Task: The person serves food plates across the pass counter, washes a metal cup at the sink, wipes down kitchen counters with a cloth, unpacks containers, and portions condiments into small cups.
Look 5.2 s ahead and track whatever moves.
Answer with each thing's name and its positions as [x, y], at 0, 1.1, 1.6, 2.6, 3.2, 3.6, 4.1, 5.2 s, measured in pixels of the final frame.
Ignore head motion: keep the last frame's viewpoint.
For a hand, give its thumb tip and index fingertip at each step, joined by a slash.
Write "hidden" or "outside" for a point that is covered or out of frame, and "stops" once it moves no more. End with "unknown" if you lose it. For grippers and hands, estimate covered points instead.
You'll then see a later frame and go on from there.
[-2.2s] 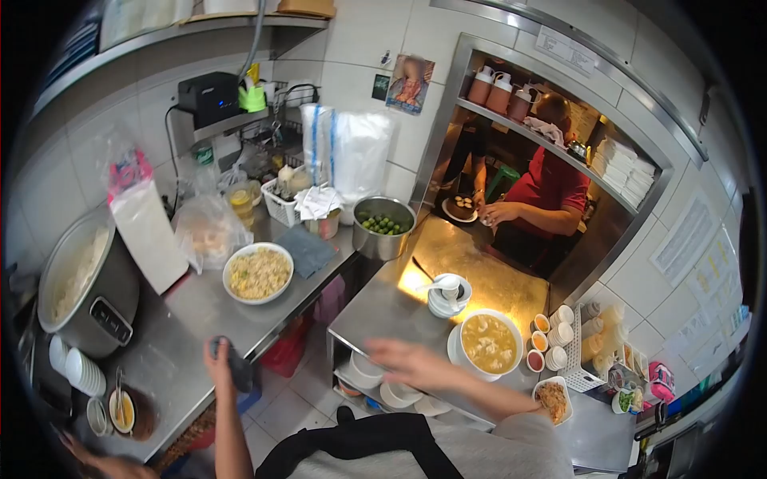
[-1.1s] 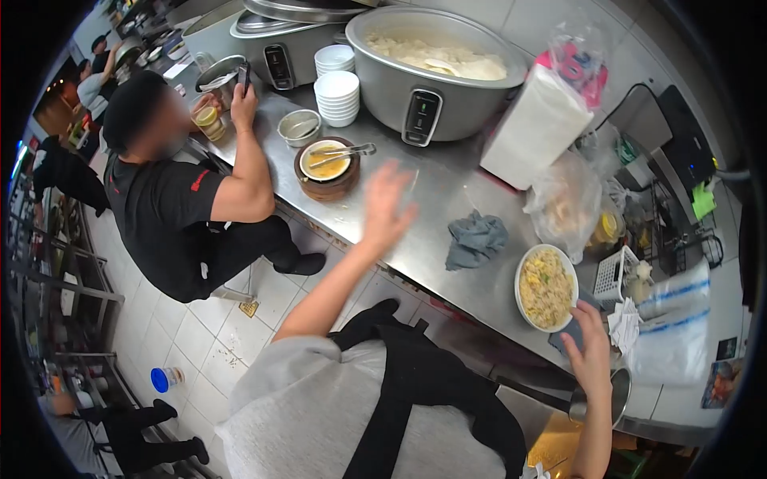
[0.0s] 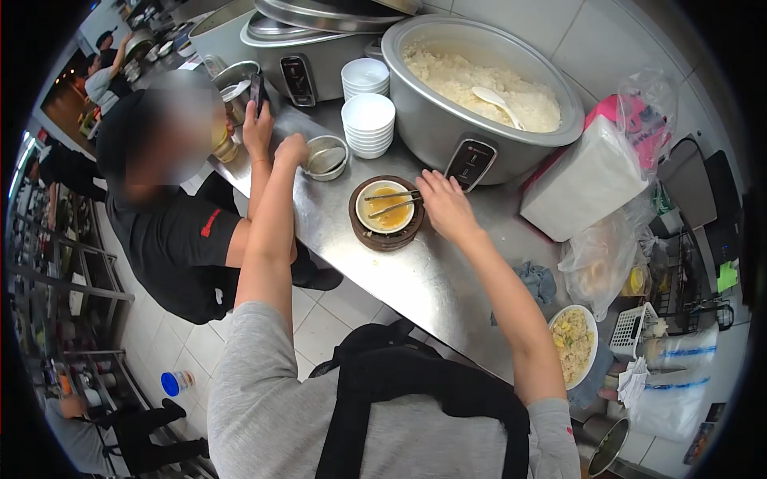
metal tongs: [394, 200] [422, 197] [423, 197] [229, 93] hidden hidden hidden hidden
nested metal cups: [324, 157] [387, 201] stops
left hand: [301, 146]/[301, 143] [354, 173]/[346, 161] [312, 332]/[308, 324] [270, 378]/[268, 377] [275, 153]/[273, 137] [460, 447]/[477, 442] outside [516, 470]/[533, 467]
right hand: [430, 198]/[423, 177] [459, 198]/[453, 189] [462, 198]/[458, 189] [231, 79]/[232, 76] [437, 340]/[457, 317] outside outside unknown

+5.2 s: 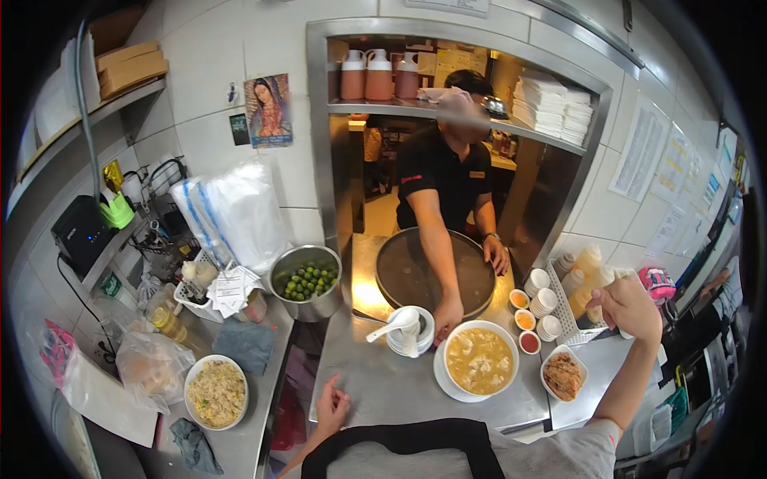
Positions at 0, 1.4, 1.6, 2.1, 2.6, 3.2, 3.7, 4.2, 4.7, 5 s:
crumpled blue-gray cloth: [194, 447] [194, 447] [194, 447] [194, 447] [198, 446] [469, 457] [509, 446] [502, 411] [499, 417] [498, 418]
square white plate of fried chicken: [563, 374] [554, 386] [519, 395] [462, 384] stops
left hand: [346, 393]/[337, 374] [532, 384]/[528, 375] [494, 401]/[488, 389] [347, 435]/[338, 425] [190, 448]/[187, 449] [462, 454]/[462, 462] [498, 436]/[485, 451] [447, 352]/[454, 351] [443, 351]/[448, 349] [436, 353]/[442, 350]
right hand: [594, 286]/[599, 312] [571, 380]/[563, 368] [541, 383]/[531, 370] [491, 369]/[485, 352] [519, 362]/[520, 344] [474, 464]/[473, 454] [537, 430]/[542, 429] [505, 372]/[493, 364] [503, 391]/[494, 387] [503, 393]/[497, 385]

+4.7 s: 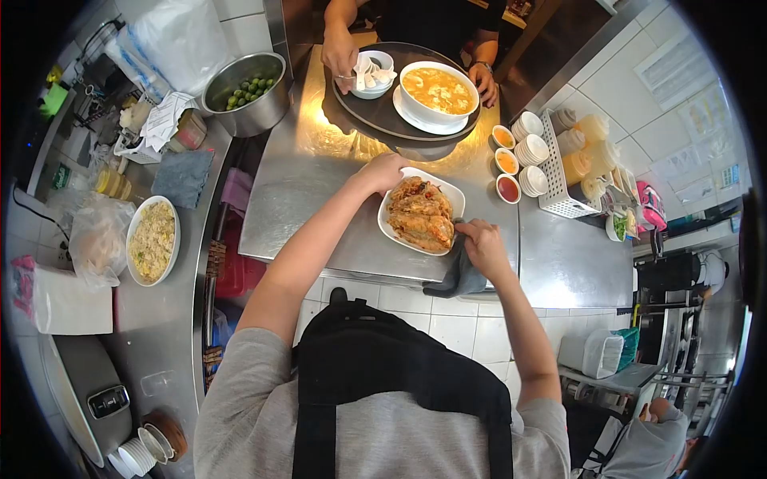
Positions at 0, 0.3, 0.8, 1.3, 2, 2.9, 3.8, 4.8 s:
crumpled blue-gray cloth: [459, 271] [459, 273] [458, 260] [452, 271] [446, 264] [447, 251] [445, 243] [316, 202]
square white plate of fried chicken: [421, 212] [420, 207] [412, 200] [407, 185] [404, 178] [401, 174] [422, 51] [422, 51]
left hand: [400, 170]/[406, 170] [391, 171]/[399, 169] [377, 172]/[386, 166] [368, 189]/[373, 180] [372, 197]/[371, 185] [372, 197]/[369, 184] [447, 274]/[434, 264] [157, 272]/[162, 266]
right hand: [469, 237]/[458, 228] [468, 241]/[462, 228] [466, 199]/[457, 188] [461, 205]/[458, 188] [449, 217]/[439, 205] [459, 179]/[449, 167] [455, 234]/[461, 214] [308, 214]/[302, 198]

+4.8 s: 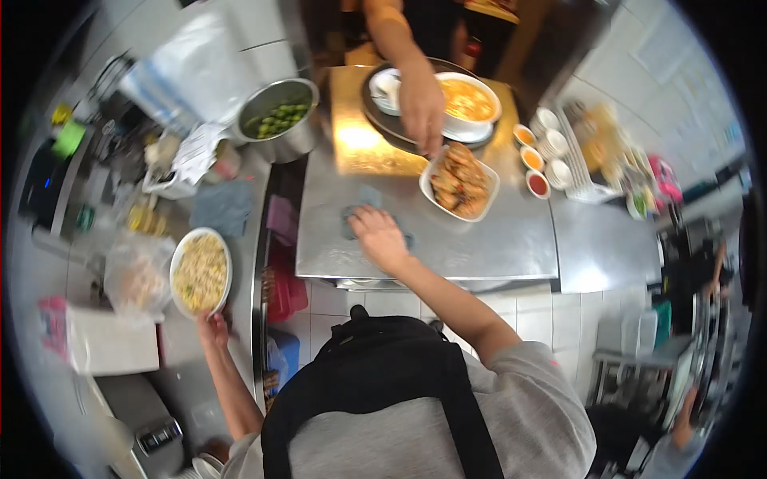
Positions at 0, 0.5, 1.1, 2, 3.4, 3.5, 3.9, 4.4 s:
crumpled blue-gray cloth: [369, 218] [517, 237] [588, 264] [479, 264] [239, 281] [230, 288] stops
white bowl of fried rice: [201, 273] [295, 241] [360, 224] [371, 193] stops
square white plate of spring rolls: hidden hidden [678, 307] [678, 307] [477, 206] [473, 201] stops
left hand: [205, 304]/[210, 298] [279, 285]/[278, 274] [345, 263]/[336, 251] [483, 234]/[491, 235] [235, 265]/[237, 268] [228, 275]/[227, 276] [222, 277]/[211, 279] [223, 281]/[216, 281]
right hand: [363, 230]/[356, 216] [525, 209]/[532, 193] [595, 257]/[599, 252] [577, 233]/[568, 232] [507, 220]/[505, 202] [506, 211]/[503, 195] unknown

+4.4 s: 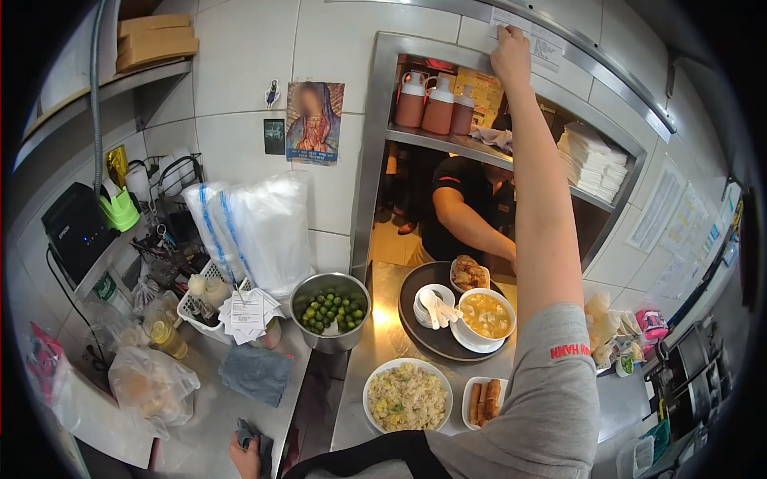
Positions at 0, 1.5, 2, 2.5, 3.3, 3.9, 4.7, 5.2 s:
crumpled blue-gray cloth: [254, 444] [254, 444] [254, 444] [254, 444] [255, 445] [263, 439] [246, 415] [246, 415]
left hand: [254, 437]/[244, 433] [254, 436]/[248, 435] [255, 437]/[246, 433] [254, 435]/[247, 433] [255, 436]/[248, 435] [238, 443]/[242, 447] unknown
right hand: [502, 42]/[497, 24] [503, 54]/[504, 29] [499, 51]/[501, 34] [498, 52]/[500, 34] [497, 55]/[499, 34] [482, 16]/[505, 4] outside unknown

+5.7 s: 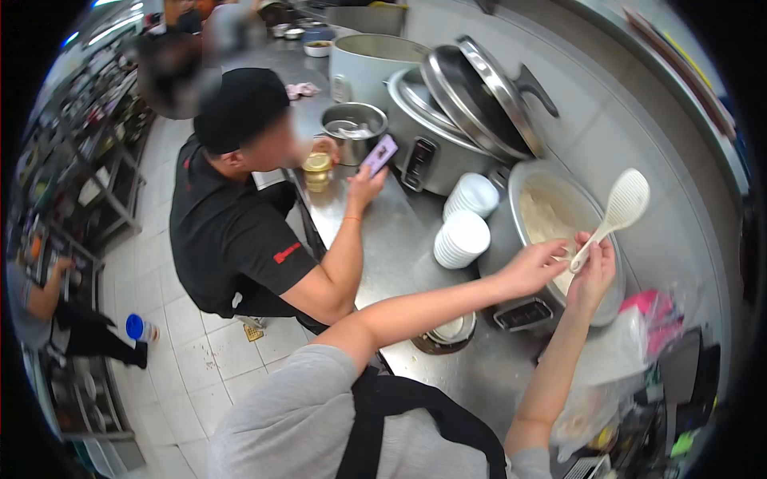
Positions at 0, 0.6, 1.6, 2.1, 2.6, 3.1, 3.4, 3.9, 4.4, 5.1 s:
nested metal cups: [448, 329] [448, 329] [448, 329] [448, 329] [448, 329] [447, 314] [456, 325] [460, 368] [468, 386] [441, 402]
round wooden holder with small white dish: [441, 344] [441, 344] [441, 344] [441, 344] [441, 344] [436, 339] [441, 351] [439, 393] [444, 409] [427, 424]
white rice paddle: [614, 216] [369, 102] [356, 129] [356, 129] [356, 129] hidden hidden hidden hidden hidden
steel rice cooker lid with black handle: [503, 93] [503, 93] [503, 81] [595, 186] [565, 233] [573, 249] stops
left hand: [567, 259]/[569, 244] [371, 111]/[366, 115] [461, 226]/[463, 208] [434, 282]/[440, 270] [398, 331]/[399, 317] [421, 297]/[414, 298] [435, 320]/[433, 315] [441, 369]/[436, 349] [437, 389]/[441, 366] [417, 399]/[414, 386]
right hand: [597, 239]/[596, 228] [571, 133]/[577, 121] [533, 61]/[544, 72] [649, 195]/[656, 192] [607, 240]/[618, 231] [476, 332]/[480, 320] [475, 343]/[482, 327] [483, 388]/[495, 372] [492, 405]/[500, 387] [469, 420]/[485, 402]

